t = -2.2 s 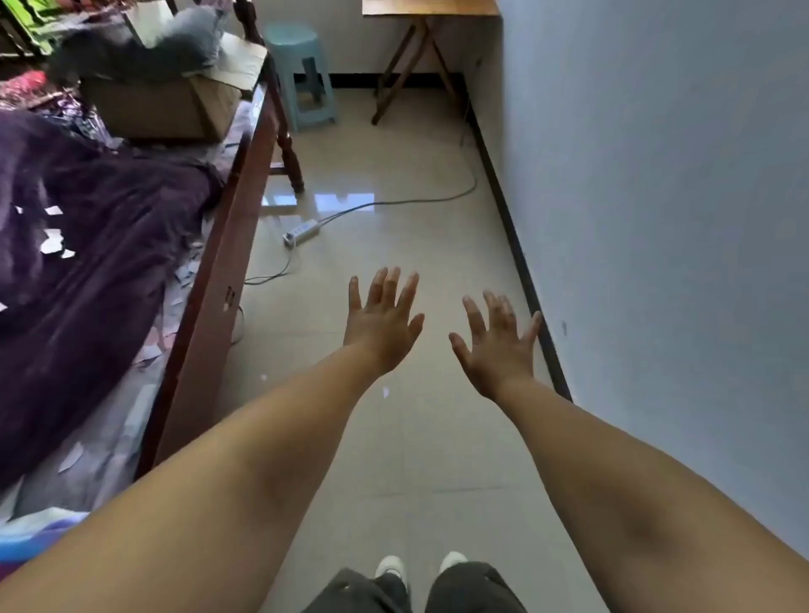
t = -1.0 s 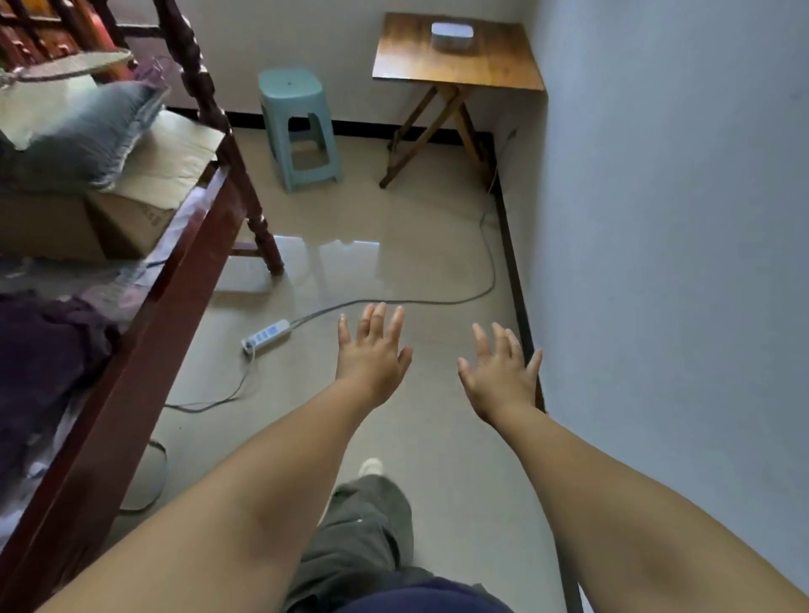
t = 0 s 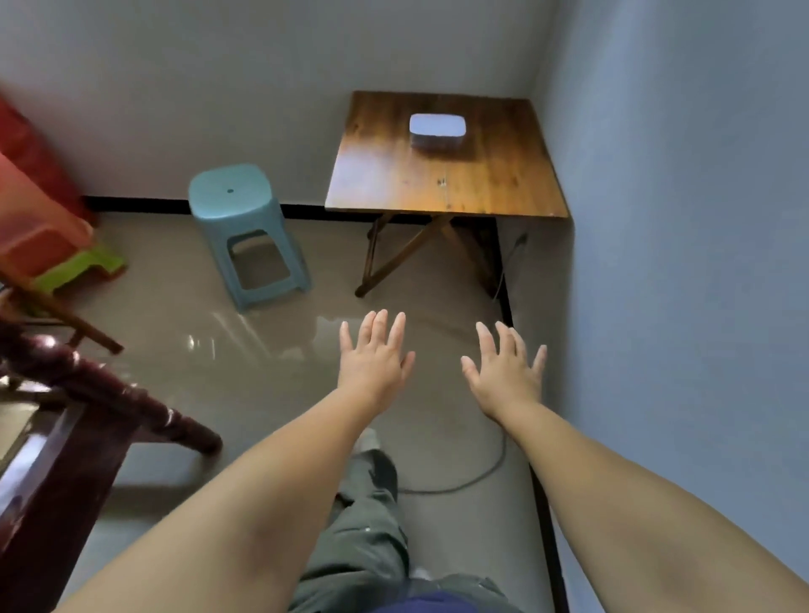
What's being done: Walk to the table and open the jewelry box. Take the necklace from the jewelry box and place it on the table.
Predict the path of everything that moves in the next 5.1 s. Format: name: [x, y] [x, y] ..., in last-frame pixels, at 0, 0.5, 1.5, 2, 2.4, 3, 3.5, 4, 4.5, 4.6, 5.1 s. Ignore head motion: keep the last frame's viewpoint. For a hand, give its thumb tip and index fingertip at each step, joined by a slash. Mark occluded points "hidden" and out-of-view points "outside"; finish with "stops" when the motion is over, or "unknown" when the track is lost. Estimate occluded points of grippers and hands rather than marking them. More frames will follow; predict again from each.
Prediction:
clear jewelry box with white lid: [437, 130] [437, 130] [438, 128] [435, 116] [441, 128] [439, 119] [437, 112] stops
silver necklace with small pale pendant: hidden hidden hidden [421, 119] [421, 119] [417, 100] [413, 81] [387, 130] [384, 140] [385, 131] [391, 109]
left hand: [410, 346]/[398, 308] [409, 176]/[402, 156] [420, 133]/[418, 126] [416, 118]/[411, 121] [411, 136]/[414, 132] [410, 134]/[412, 134] [418, 108]/[420, 113] [385, 136]/[379, 141] [389, 156]/[387, 154] [395, 150]/[394, 146] [416, 137]/[414, 137]
right hand: [468, 354]/[482, 322] [452, 193]/[465, 177] [435, 149]/[435, 135] [437, 97]/[442, 94] [463, 115]/[467, 111] [418, 135]/[415, 136] [416, 88]/[413, 90] [395, 168]/[395, 167] [384, 175]/[387, 181] [399, 152]/[399, 156] [434, 133]/[431, 138]

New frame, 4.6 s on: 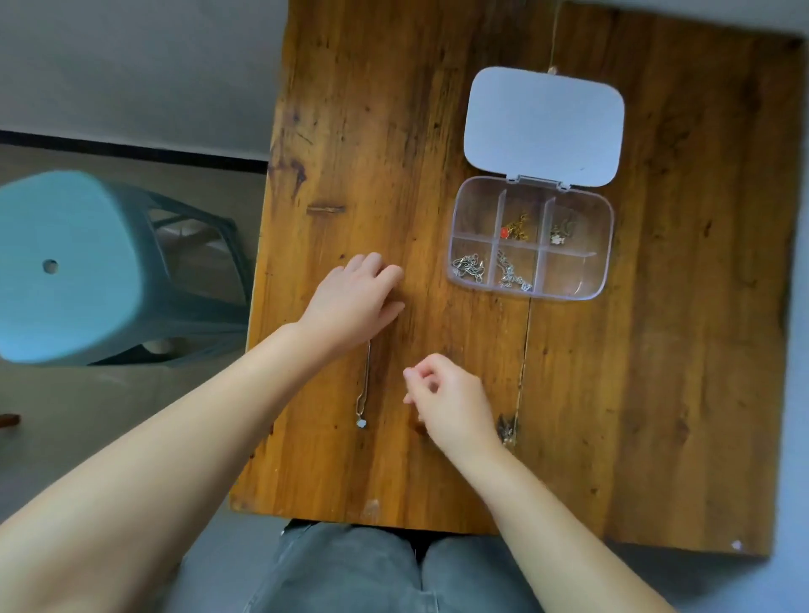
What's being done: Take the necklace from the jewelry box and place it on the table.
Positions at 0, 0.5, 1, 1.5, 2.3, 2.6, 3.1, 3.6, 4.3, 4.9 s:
silver necklace with small pale pendant: [367, 367] [369, 322] stops
gold necklace with red pendant: [514, 229] [507, 234] [528, 243] [568, 260] [442, 381] [461, 386] stops
thin necklace with white flower pendant: [561, 230] [561, 230] [561, 230] [561, 230] [561, 230] [561, 230] [565, 235] [569, 241] [549, 334] [491, 386]
left hand: [401, 300]/[398, 270] [462, 279]/[455, 271] [463, 276]/[455, 271] [536, 266]/[530, 287] [441, 311]/[437, 302] [464, 287]/[459, 252] [470, 278]/[460, 275] [470, 275]/[462, 260] [496, 322]/[490, 347] [512, 324]/[506, 332]
right hand: [406, 367]/[406, 382] [514, 227]/[502, 217] [506, 239]/[505, 231] [591, 229]/[574, 225] [425, 417]/[430, 434] [568, 284]/[546, 287] [563, 236]/[556, 232] [570, 228]/[561, 225] [609, 347]/[598, 331] [478, 439]/[471, 430]

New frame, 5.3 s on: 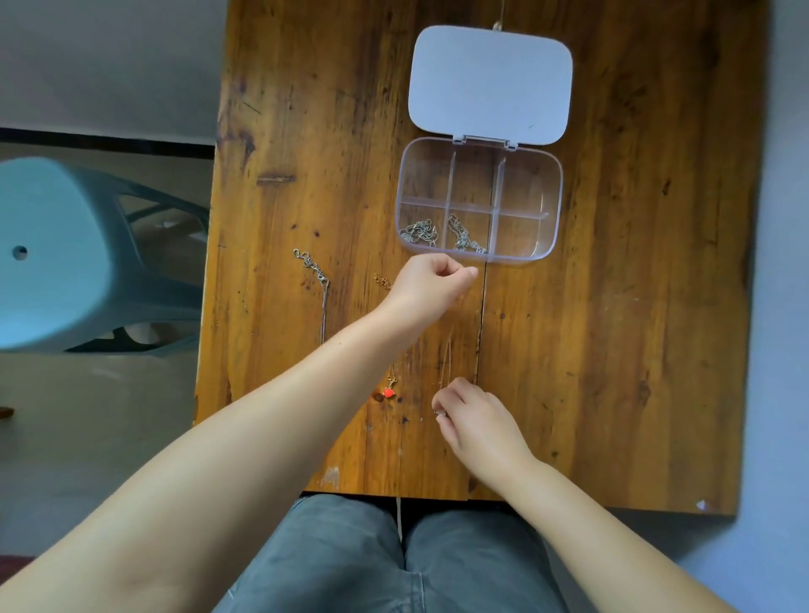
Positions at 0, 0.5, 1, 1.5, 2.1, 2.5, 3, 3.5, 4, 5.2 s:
silver necklace with round white pendant: [418, 233] [418, 233] [446, 230] [483, 225] [541, 343] [516, 356] [516, 347] stops
silver necklace with openwork pendant: [464, 235] [464, 235] [464, 235] [464, 235] [464, 235] [464, 235] [464, 235] [499, 225] [555, 209] [576, 356]
left hand: [475, 269]/[469, 287] [409, 250]/[405, 238] [404, 239]/[396, 210] [458, 250]/[458, 264] [553, 279]/[552, 295] [527, 315]/[526, 316] [435, 253]/[435, 241] [433, 243]/[435, 245] [536, 251]/[543, 254] [576, 422]/[564, 420]
right hand: [437, 411]/[432, 404] [464, 264]/[448, 260] [410, 241]/[405, 243] [507, 197]/[502, 187] [532, 400]/[522, 394] [507, 425]/[504, 412] [499, 229]/[476, 213] [461, 256]/[453, 251] [575, 168]/[574, 159] [590, 275]/[577, 271]

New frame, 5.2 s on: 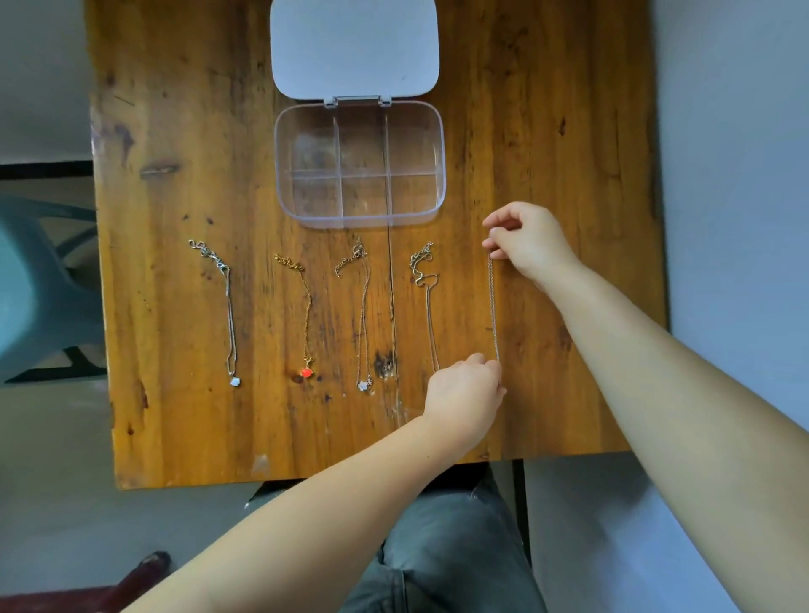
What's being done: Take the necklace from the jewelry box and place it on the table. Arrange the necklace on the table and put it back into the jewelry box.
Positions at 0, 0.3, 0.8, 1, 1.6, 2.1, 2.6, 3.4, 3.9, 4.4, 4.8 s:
silver necklace with small pale pendant: [229, 310] [229, 310] [229, 307] [238, 318] [220, 233] [305, 142] [302, 138] [312, 151] stops
gold necklace with red pendant: [307, 313] [307, 313] [307, 313] [307, 313] [307, 313] [307, 313] [307, 313] [309, 316] [294, 230] [357, 146] [360, 159]
silver necklace with openwork pendant: [493, 310] [491, 311] [475, 346] stops
left hand: [500, 376]/[492, 376] [470, 378]/[467, 376] [253, 371]/[232, 362] [244, 369]/[240, 370] [166, 212]/[176, 221] [255, 144]/[261, 145] [272, 121]/[291, 124] [321, 370]/[302, 359] [302, 282]/[290, 280] [353, 144]/[341, 133] [422, 249]/[418, 245]
right hand: [497, 226]/[484, 224] [490, 214]/[474, 211] [235, 276]/[214, 259] [231, 279]/[231, 271] [223, 203]/[217, 222] [358, 84]/[340, 89] [314, 109]/[302, 121] [295, 275]/[304, 256] [309, 185]/[309, 189] [365, 115]/[360, 114] [434, 250]/[428, 253]

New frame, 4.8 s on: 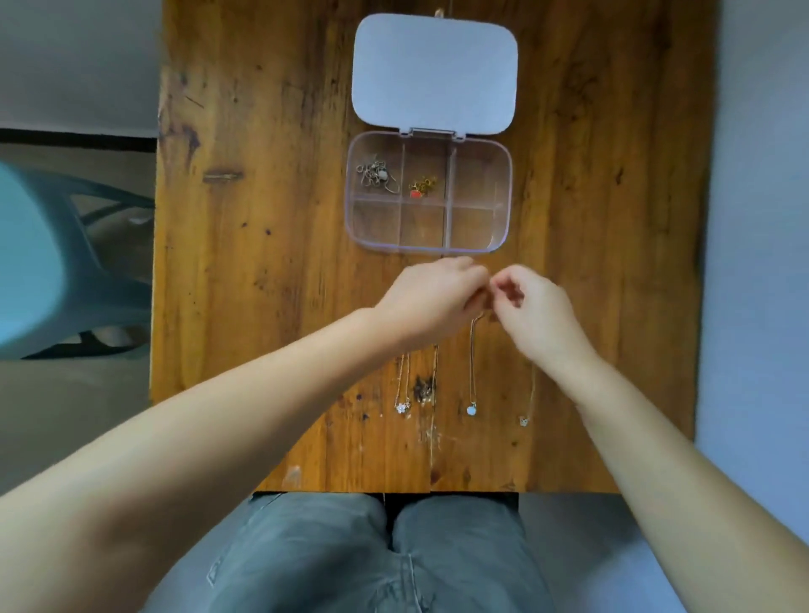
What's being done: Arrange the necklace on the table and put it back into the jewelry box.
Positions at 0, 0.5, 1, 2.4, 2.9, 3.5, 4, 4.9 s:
thin necklace with white flower pendant: [404, 373] [404, 373] [404, 373] [404, 373] [404, 373] [404, 373] [404, 373] [407, 354]
silver necklace with round white pendant: [473, 354] [476, 360] [416, 203] [378, 231] stops
silver necklace with openwork pendant: [531, 392] [531, 392] hidden [543, 361] [536, 355] [478, 226] [432, 223] [422, 234]
left hand: [482, 289]/[476, 282] [452, 307]/[466, 301] [357, 186]/[357, 185] [526, 281]/[547, 269] [521, 291]/[521, 294] [408, 179]/[417, 181] [422, 214]/[425, 216] [400, 407]/[396, 403]
right hand: [490, 289]/[485, 292] [473, 405]/[476, 398] [456, 237]/[461, 231] [519, 413]/[526, 411] [530, 402]/[538, 395] [535, 280]/[525, 273] [442, 214]/[432, 209] [410, 293]/[411, 295]

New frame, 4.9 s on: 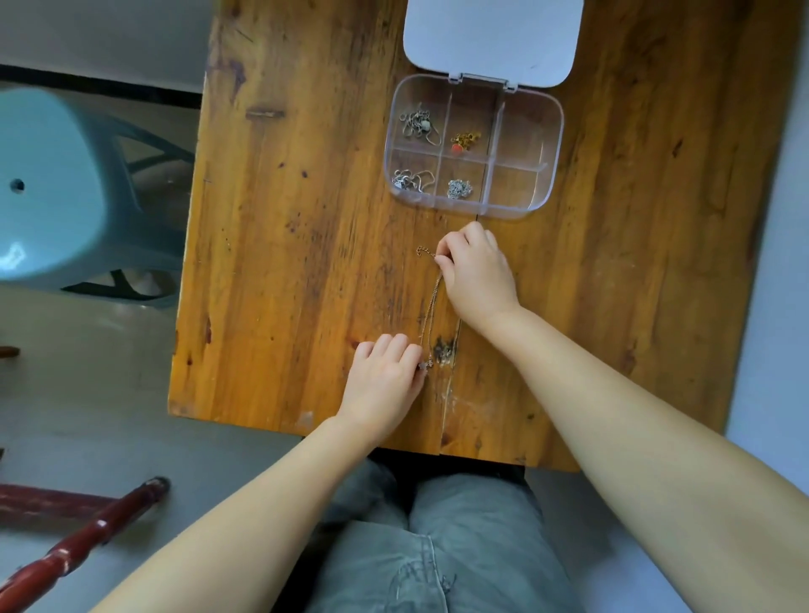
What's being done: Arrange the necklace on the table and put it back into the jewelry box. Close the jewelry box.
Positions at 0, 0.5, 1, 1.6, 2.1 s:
clear jewelry box with white lid: [482, 91] [482, 91] [482, 91] [478, 96] [480, 135]
thin necklace with white flower pendant: [431, 310] [657, 323] [638, 321] [620, 340] [620, 340]
left hand: [418, 366]/[415, 362] [578, 384]/[578, 374] [598, 390]/[595, 373] [406, 25]/[390, 22] [387, 79]/[403, 72]
right hand: [441, 251]/[441, 254] [686, 202]/[674, 196] [680, 237]/[664, 234] [570, 54]/[560, 48] [581, 114]/[568, 98]

